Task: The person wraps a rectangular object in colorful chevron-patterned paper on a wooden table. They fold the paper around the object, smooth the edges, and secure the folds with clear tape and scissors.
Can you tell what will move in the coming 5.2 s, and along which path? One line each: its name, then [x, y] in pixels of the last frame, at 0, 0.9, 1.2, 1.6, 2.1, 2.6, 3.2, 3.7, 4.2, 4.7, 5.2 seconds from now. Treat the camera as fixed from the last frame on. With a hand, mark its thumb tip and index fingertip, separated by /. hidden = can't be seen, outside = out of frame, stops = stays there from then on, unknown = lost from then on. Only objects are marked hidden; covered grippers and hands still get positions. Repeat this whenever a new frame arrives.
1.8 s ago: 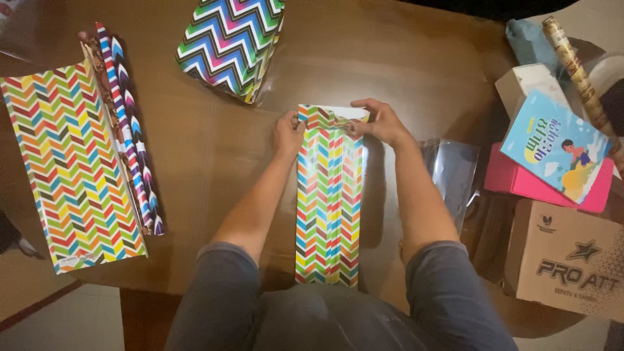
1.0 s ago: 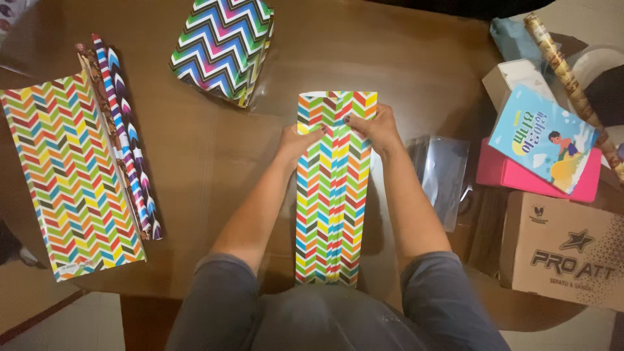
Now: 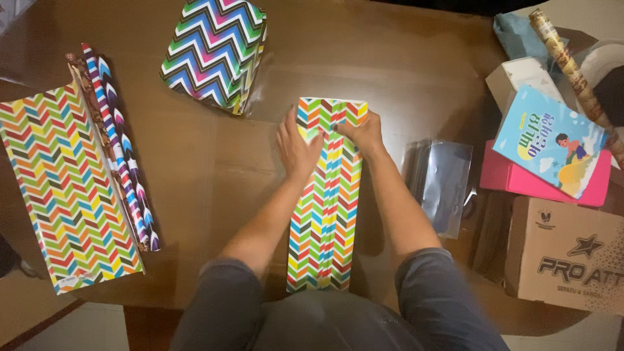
colorful chevron wrapping paper sheet: [327, 193] [311, 194] [311, 194] [308, 196] [305, 194] [303, 194] [302, 195] [305, 191] [298, 190] [298, 201] [298, 205]
left hand: [319, 138]/[291, 116] [329, 174]/[328, 146] [328, 175]/[328, 148] [326, 179]/[327, 155] [325, 181]/[324, 154] [326, 179]/[325, 152] [328, 179]/[328, 153] [326, 176]/[329, 149] [330, 164]/[326, 142] [331, 164]/[319, 134] [324, 172]/[305, 163]
right hand: [337, 128]/[342, 117] [332, 175]/[338, 143] [349, 143]/[358, 117] [318, 166]/[316, 137] [313, 150]/[309, 120] [312, 134]/[311, 109] [313, 135]/[313, 106] [340, 105]/[338, 87] [337, 124]/[346, 111] [332, 134]/[330, 135] [324, 165]/[319, 141]

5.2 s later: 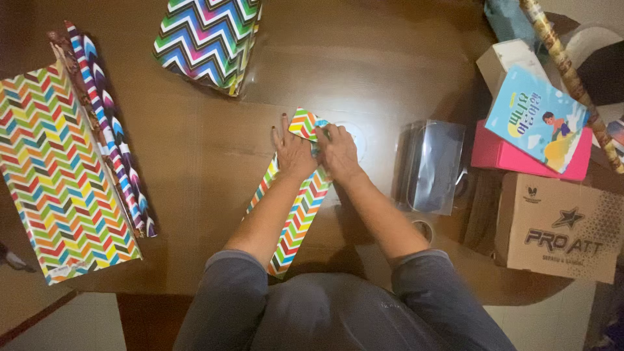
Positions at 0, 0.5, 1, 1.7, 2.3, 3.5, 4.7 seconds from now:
colorful chevron wrapping paper sheet: [295, 193] [297, 192] [298, 192] [301, 191] [305, 191] [334, 201] [335, 209]
left hand: [320, 160]/[301, 151] [313, 157]/[294, 127] [314, 142]/[316, 114] [316, 143]/[315, 114] [317, 143]/[314, 113] [295, 135]/[295, 130] [295, 181]/[287, 160]
right hand: [321, 152]/[316, 128] [319, 148]/[315, 127] [318, 156]/[324, 131] [330, 157]/[347, 134] [331, 153]/[344, 133] [305, 163]/[316, 130] [317, 158]/[313, 143]

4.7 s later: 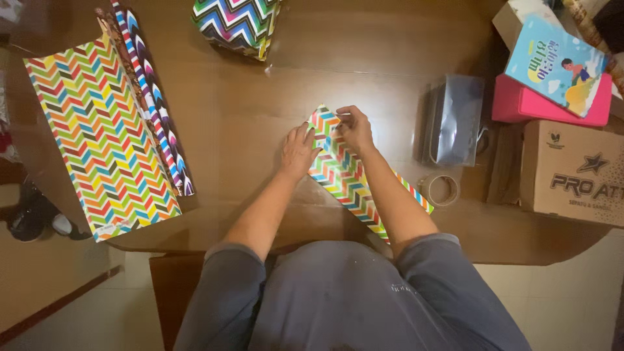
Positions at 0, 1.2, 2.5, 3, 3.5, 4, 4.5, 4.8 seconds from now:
left hand: [320, 151]/[313, 131] [311, 146]/[313, 133] [293, 141]/[295, 126] [297, 139]/[297, 133] [298, 138]/[296, 130] [297, 143]/[294, 130] [299, 152]/[305, 131] [302, 148]/[306, 126]
right hand: [340, 129]/[337, 114] [333, 118]/[328, 114] [327, 108]/[329, 110] [323, 112]/[332, 112] [322, 113]/[331, 108] [324, 112]/[328, 105] [322, 113]/[331, 103] [325, 120]/[324, 109]

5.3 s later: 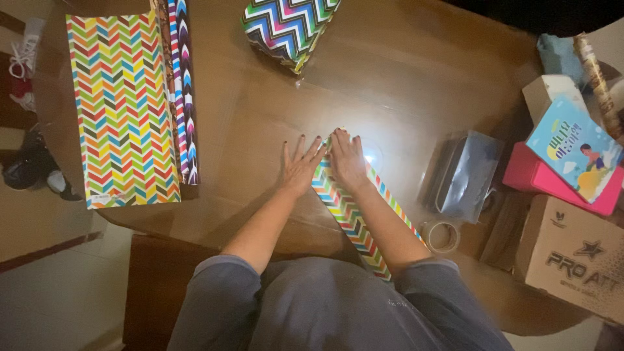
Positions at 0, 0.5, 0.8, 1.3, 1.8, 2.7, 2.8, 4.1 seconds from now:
colorful chevron wrapping paper sheet: [363, 203] [362, 198] [362, 197] [363, 198] [354, 204] [358, 204] [360, 201] [351, 174]
dark case in clear plastic box: [467, 175] [467, 175] [467, 175] [467, 175] [467, 175] [467, 175] [467, 175] [507, 203]
left hand: [305, 168]/[325, 145] [299, 161]/[303, 156] [296, 159]/[293, 150] [308, 165]/[313, 147] [319, 166]/[316, 145] [320, 171]/[317, 145] [319, 171]/[315, 144] [413, 230]/[415, 196]
right hand: [331, 153]/[334, 133] [320, 149]/[330, 125] [320, 150]/[329, 127] [321, 149]/[329, 125] [326, 160]/[331, 136] [330, 139]/[329, 132] [326, 151]/[327, 136] [463, 215]/[512, 199]

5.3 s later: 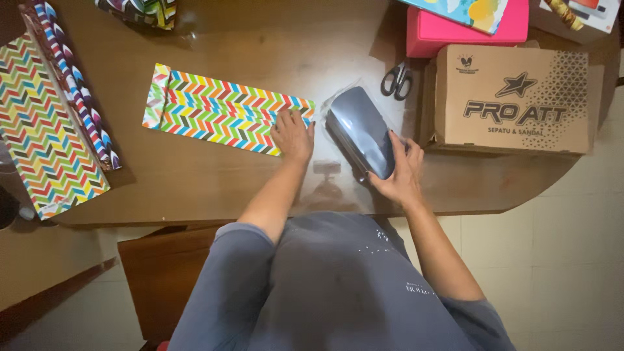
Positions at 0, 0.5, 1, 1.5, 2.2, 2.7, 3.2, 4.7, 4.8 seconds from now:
colorful chevron wrapping paper sheet: [229, 111] [226, 110] [229, 110] [225, 112] [219, 116] [221, 128] [227, 130] [278, 96] [279, 91]
dark case in clear plastic box: [359, 130] [351, 136] [339, 142] [338, 144] [335, 147] [337, 143] [320, 99] [330, 27] [330, 27]
left hand: [314, 126]/[298, 113] [299, 118]/[298, 115] [292, 111]/[291, 108] [294, 113]/[294, 110] [288, 128]/[287, 112] [263, 153]/[267, 148] [266, 145]/[271, 143] [208, 93]/[197, 83] [215, 92]/[213, 90]
right hand: [371, 177]/[392, 133] [366, 178]/[382, 134] [358, 183]/[363, 142] [359, 182]/[357, 143] [358, 184]/[351, 143] [356, 182]/[350, 140] [330, 157]/[335, 111] [248, 105]/[245, 87] [249, 102]/[245, 97]

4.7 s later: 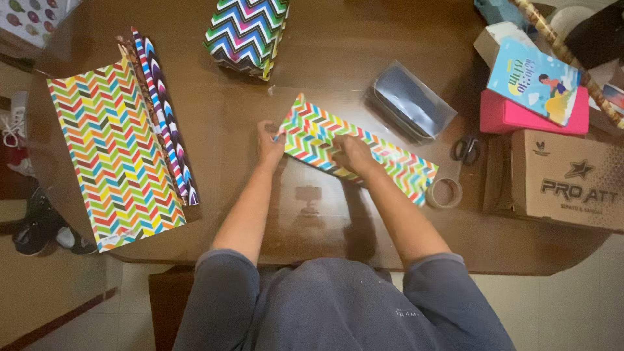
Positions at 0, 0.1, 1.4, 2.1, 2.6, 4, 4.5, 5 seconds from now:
colorful chevron wrapping paper sheet: [356, 151] [359, 147] [333, 153] [334, 172] [336, 152] [346, 142] [343, 151] [341, 149]
dark case in clear plastic box: [411, 101] [411, 101] [411, 101] [411, 101] [411, 101] [337, 143] stops
left hand: [282, 136]/[271, 125] [287, 136]/[282, 132] [295, 166]/[309, 146] [305, 186]/[316, 174] [302, 178]/[325, 162] [329, 155]/[320, 130] [322, 172]/[300, 140] [314, 212]/[314, 189]
right hand: [334, 158]/[333, 141] [342, 158]/[338, 152] [349, 213]/[343, 203] [358, 168]/[355, 154] [366, 109]/[367, 109] [357, 177]/[349, 115] [350, 164]/[345, 120] [348, 165]/[342, 121]

